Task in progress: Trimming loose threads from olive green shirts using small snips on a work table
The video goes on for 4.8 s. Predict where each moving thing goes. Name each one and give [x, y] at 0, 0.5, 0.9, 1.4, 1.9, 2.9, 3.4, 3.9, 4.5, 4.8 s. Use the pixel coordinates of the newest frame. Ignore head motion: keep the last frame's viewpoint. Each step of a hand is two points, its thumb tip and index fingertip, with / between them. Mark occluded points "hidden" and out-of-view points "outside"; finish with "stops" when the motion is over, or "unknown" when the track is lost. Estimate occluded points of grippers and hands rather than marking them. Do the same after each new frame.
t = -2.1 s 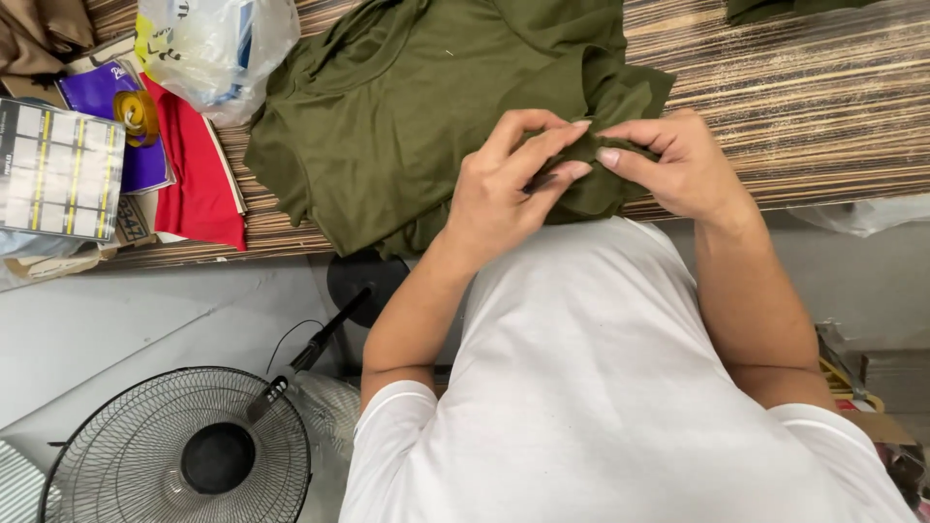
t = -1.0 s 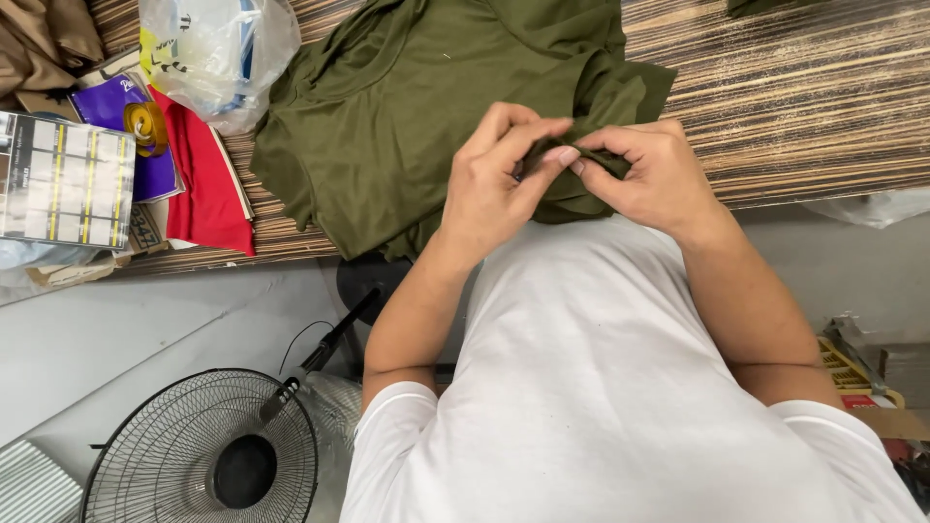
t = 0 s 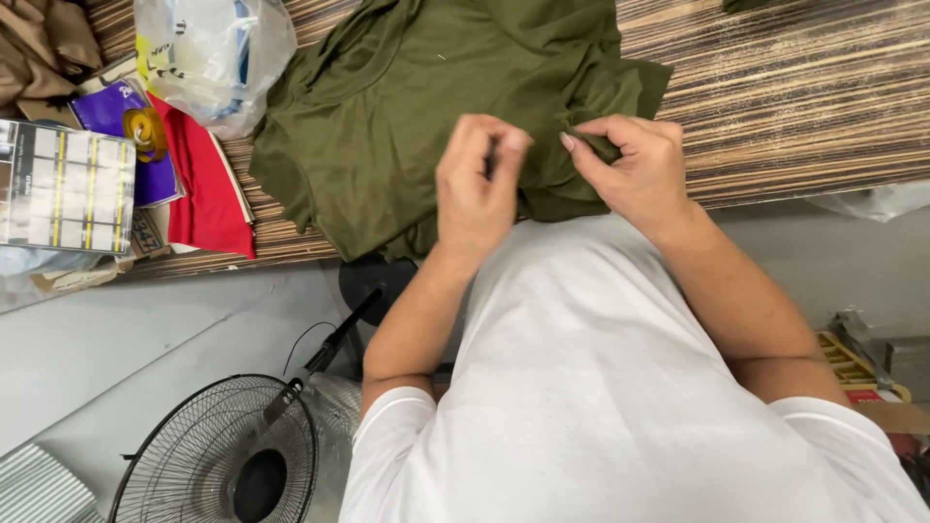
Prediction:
olive green shirt: [559, 174] [567, 185] [567, 186] [566, 171] [565, 179] [547, 208] [526, 184] [547, 180] [531, 202] [522, 204]
small blue-handled thread snips: [493, 157] [528, 157] [518, 159] [511, 168] [510, 196] [452, 191] [438, 157] [455, 177] [476, 185] [479, 163]
left hand: [518, 136]/[521, 132] [554, 142]/[543, 148] [537, 144]/[546, 170] [523, 131]/[547, 151] [519, 156]/[536, 180] [492, 186]/[496, 160] [478, 154]/[477, 165] [505, 176]/[479, 159] [505, 184]/[500, 191] [504, 170]/[510, 178]
right hand: [570, 136]/[577, 137] [572, 145]/[575, 141] [555, 150]/[557, 139] [553, 131]/[556, 128] [558, 147]/[539, 145] [530, 201]/[525, 179] [568, 170]/[560, 156] [548, 153]/[546, 140] [538, 160]/[533, 170] [531, 148]/[542, 162]

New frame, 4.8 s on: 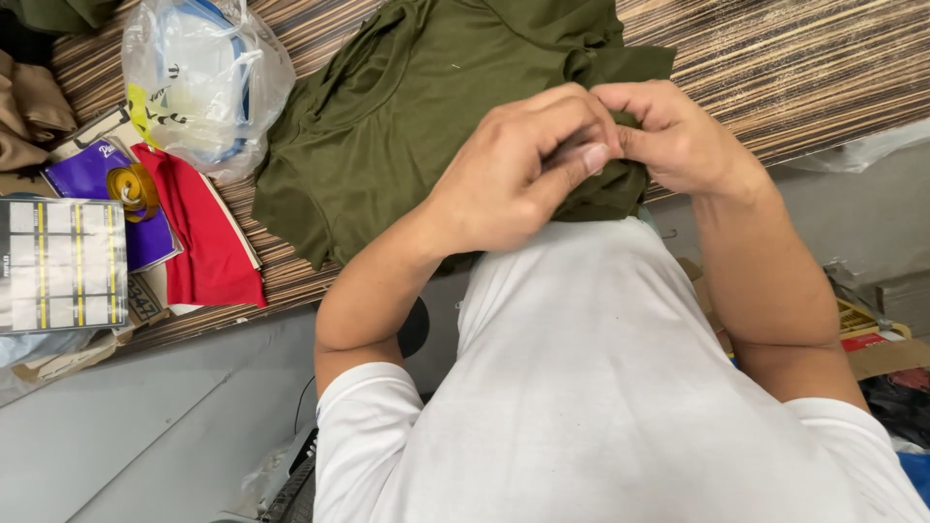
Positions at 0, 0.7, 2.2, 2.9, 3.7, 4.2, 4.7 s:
olive green shirt: [603, 189] hidden [613, 176] [635, 156] [647, 160] [618, 156] [652, 143]
small blue-handled thread snips: [570, 150] [502, 161] [570, 128] [584, 145] [608, 171] [561, 126] [637, 142]
left hand: [600, 152]/[605, 159] [532, 162]/[522, 179] [584, 145]/[572, 158] [630, 125]/[633, 87] [625, 139]/[632, 144] [597, 110]/[568, 74] [643, 150]/[633, 97]

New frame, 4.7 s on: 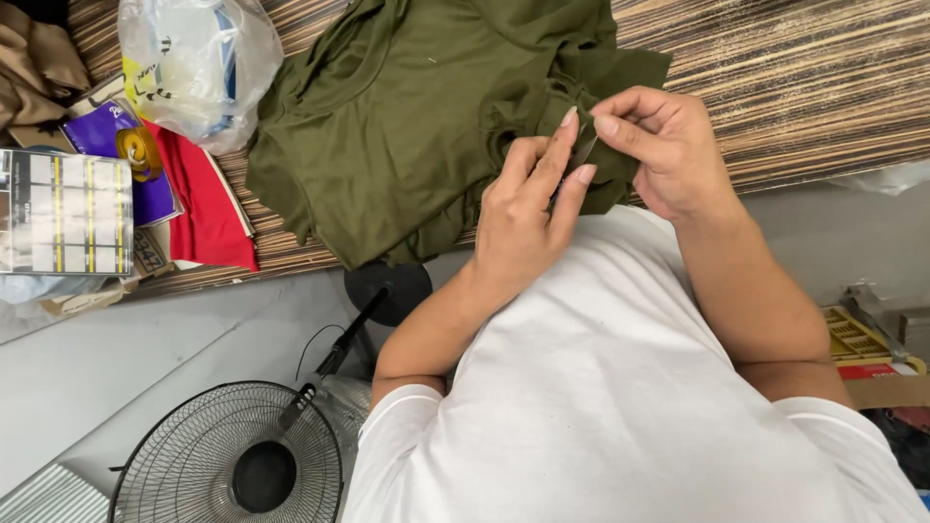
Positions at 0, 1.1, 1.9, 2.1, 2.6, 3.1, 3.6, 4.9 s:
olive green shirt: [599, 163] [603, 164] [609, 164] [609, 163] [606, 174] [602, 188] [549, 171] [556, 175]
small blue-handled thread snips: [575, 163] [579, 155] [582, 151] [580, 150] [566, 159] [563, 162] [464, 301] [517, 116]
left hand: [584, 170]/[572, 117] [585, 172]/[569, 117] [591, 166]/[570, 113] [591, 165]/[570, 114] [590, 161]/[572, 109] [588, 167]/[574, 116] [510, 277]/[488, 243] [510, 132]/[524, 126]
right hand: [602, 121]/[596, 114] [600, 112]/[595, 118] [599, 108]/[594, 117] [599, 108]/[593, 117] [606, 129]/[600, 114] [596, 134]/[590, 127] [573, 150]/[571, 142] [567, 154]/[575, 150]

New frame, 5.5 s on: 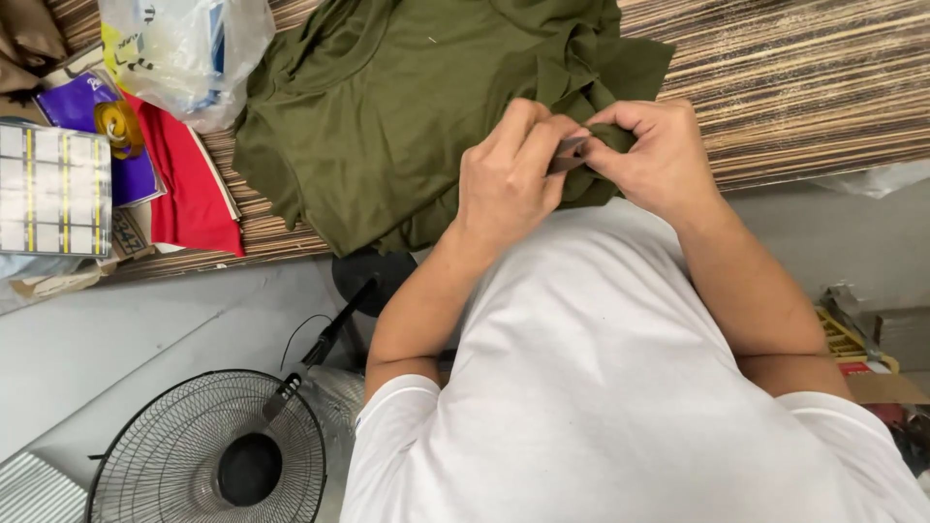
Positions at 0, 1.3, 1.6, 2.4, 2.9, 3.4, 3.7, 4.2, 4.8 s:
olive green shirt: [581, 182] [561, 174] [558, 181] [573, 173] [566, 178] [569, 174] [585, 173] [586, 164] [551, 174]
small blue-handled thread snips: [564, 154] [533, 138] [521, 138] [525, 143] [500, 150] [490, 144] [497, 155] [509, 173] [499, 109]
left hand: [559, 130]/[565, 127] [551, 130]/[561, 103] [535, 132]/[528, 136] [567, 131]/[567, 86] [530, 136]/[517, 157] [522, 139]/[493, 78] [555, 191]/[559, 141] [559, 174]/[544, 124] [519, 105]/[508, 119]
right hand: [580, 137]/[578, 136] [571, 142]/[575, 140] [555, 155]/[559, 134] [595, 127]/[587, 124] [587, 154]/[579, 142] [599, 134]/[586, 126] [601, 123]/[588, 132] [600, 118]/[614, 172] [580, 139]/[604, 180]

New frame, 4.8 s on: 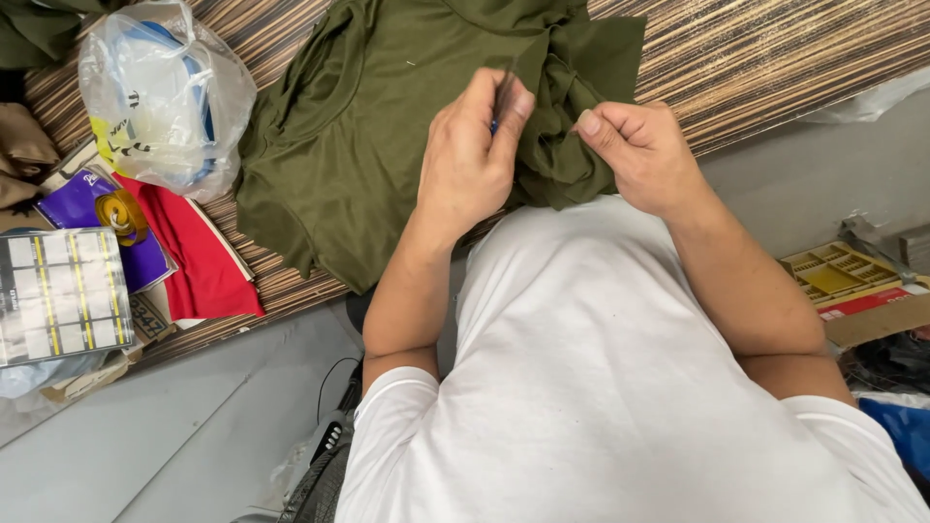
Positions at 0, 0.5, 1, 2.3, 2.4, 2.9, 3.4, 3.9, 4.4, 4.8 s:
olive green shirt: [559, 160] [553, 171] [556, 174] [541, 147] [538, 149] [537, 162] [565, 181] [569, 141] [601, 164] [609, 158]
small blue-handled thread snips: [500, 105] [480, 110] [502, 134] [470, 122] [469, 118] [422, 118] [495, 150] [373, 117] [574, 153] [559, 160]
left hand: [520, 96]/[510, 113] [509, 93]/[511, 111] [545, 140]/[501, 143] [511, 87]/[479, 142] [509, 83]/[481, 138] [467, 89]/[439, 123] [524, 140]/[543, 154] [408, 91]/[409, 85] [603, 143]/[580, 132] [564, 143]/[573, 135]
right hand: [582, 118]/[614, 154] [550, 144]/[570, 143] [559, 139]/[572, 138] [532, 160]/[578, 161] [529, 164]/[571, 163] [564, 147]/[576, 139] [562, 160]/[559, 159] [645, 112]/[637, 122] [615, 137]/[605, 117] [638, 102]/[641, 97]

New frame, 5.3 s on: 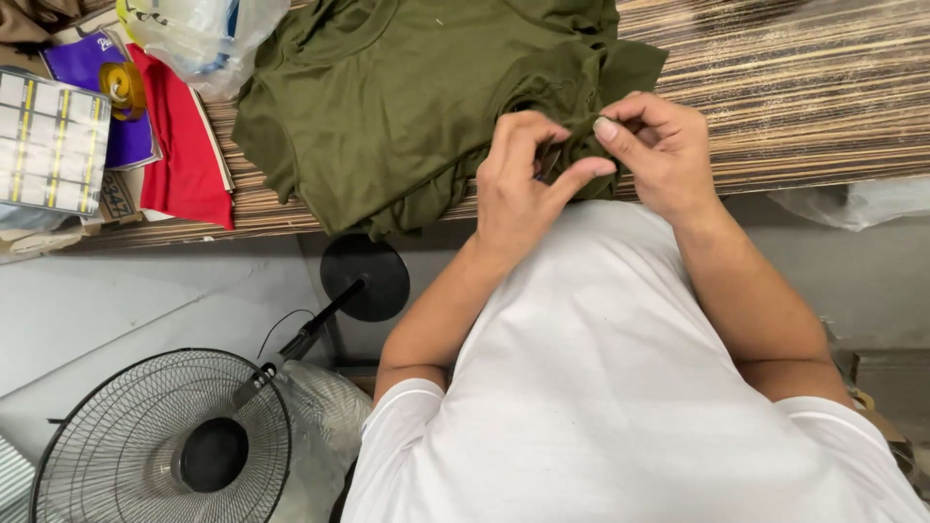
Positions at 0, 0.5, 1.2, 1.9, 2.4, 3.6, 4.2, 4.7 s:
olive green shirt: [578, 145] [580, 160] [567, 108] [564, 108] [562, 108] [573, 134] [570, 144] [566, 144]
small blue-handled thread snips: [533, 139] [531, 132] [607, 135] [597, 137] [593, 139] [495, 106] [507, 112] [510, 108]
left hand: [603, 164]/[557, 136] [567, 126]/[571, 138] [612, 159]/[598, 98] [606, 156]/[593, 102] [599, 152]/[592, 103] [525, 92]/[523, 99] [533, 103]/[532, 112] [537, 94]/[538, 108]
right hand: [601, 124]/[603, 125] [602, 147]/[601, 138] [622, 98]/[623, 105] [619, 107]/[616, 101] [610, 121]/[611, 112] [635, 103]/[630, 96] [593, 115]/[614, 101] [602, 99]/[612, 78]

